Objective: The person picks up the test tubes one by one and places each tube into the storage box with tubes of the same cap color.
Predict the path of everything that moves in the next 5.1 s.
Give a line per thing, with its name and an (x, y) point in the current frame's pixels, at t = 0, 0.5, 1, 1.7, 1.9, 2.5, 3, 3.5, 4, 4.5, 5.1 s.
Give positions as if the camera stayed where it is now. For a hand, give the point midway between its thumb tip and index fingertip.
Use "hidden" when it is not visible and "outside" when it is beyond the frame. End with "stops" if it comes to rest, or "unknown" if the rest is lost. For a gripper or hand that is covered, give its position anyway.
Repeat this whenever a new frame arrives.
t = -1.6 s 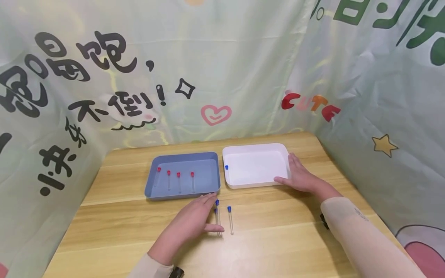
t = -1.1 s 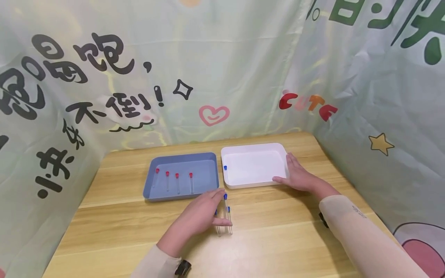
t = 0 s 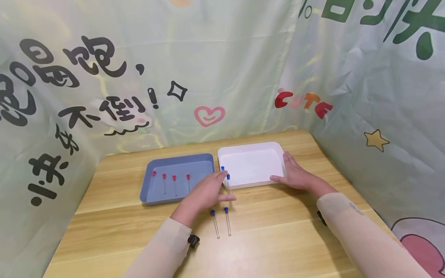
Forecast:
blue-capped test tube: (229, 185) (231, 175) (233, 171) (235, 170) (235, 171) stops
left hand: (235, 185) (238, 174) (239, 172) (242, 172) (241, 173) (240, 175) (240, 175) (241, 173) (242, 172) (246, 169) (247, 181)

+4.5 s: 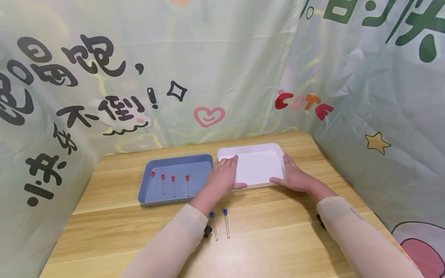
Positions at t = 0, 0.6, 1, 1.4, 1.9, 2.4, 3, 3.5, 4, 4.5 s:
left hand: (246, 171) (246, 183) (238, 192) (228, 206) (223, 215) (220, 223) stops

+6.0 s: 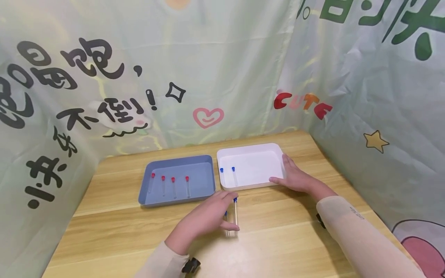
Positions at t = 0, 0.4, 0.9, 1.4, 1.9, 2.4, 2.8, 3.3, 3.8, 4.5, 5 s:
blue-capped test tube: (236, 212) (242, 205) (244, 194) (242, 184) (243, 176) (242, 170) (243, 172) stops
left hand: (242, 211) (248, 204) (251, 194) (249, 184) (250, 177) (250, 170) stops

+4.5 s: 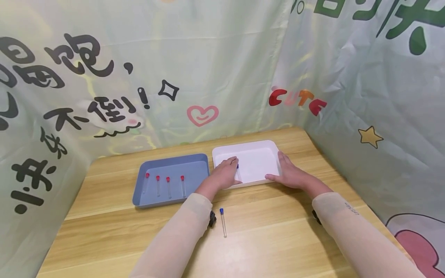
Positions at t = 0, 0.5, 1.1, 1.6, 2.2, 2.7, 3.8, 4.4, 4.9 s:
blue-capped test tube: (223, 222) (223, 222) (223, 222) (223, 222) (223, 222) (223, 222) (224, 222) (224, 221) (230, 217)
left hand: (244, 171) (244, 168) (241, 166) (240, 176) (237, 199) (232, 215) (230, 226) (230, 224) (236, 218)

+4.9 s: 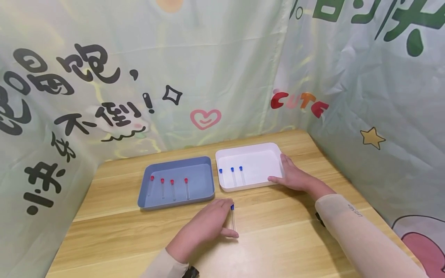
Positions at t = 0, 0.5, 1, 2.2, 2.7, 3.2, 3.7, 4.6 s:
blue-capped test tube: (233, 219) (238, 204) (243, 189) (246, 170) (250, 172) stops
left hand: (239, 219) (243, 205) (250, 190) (253, 171) (256, 172) (255, 174) (255, 173) (256, 166)

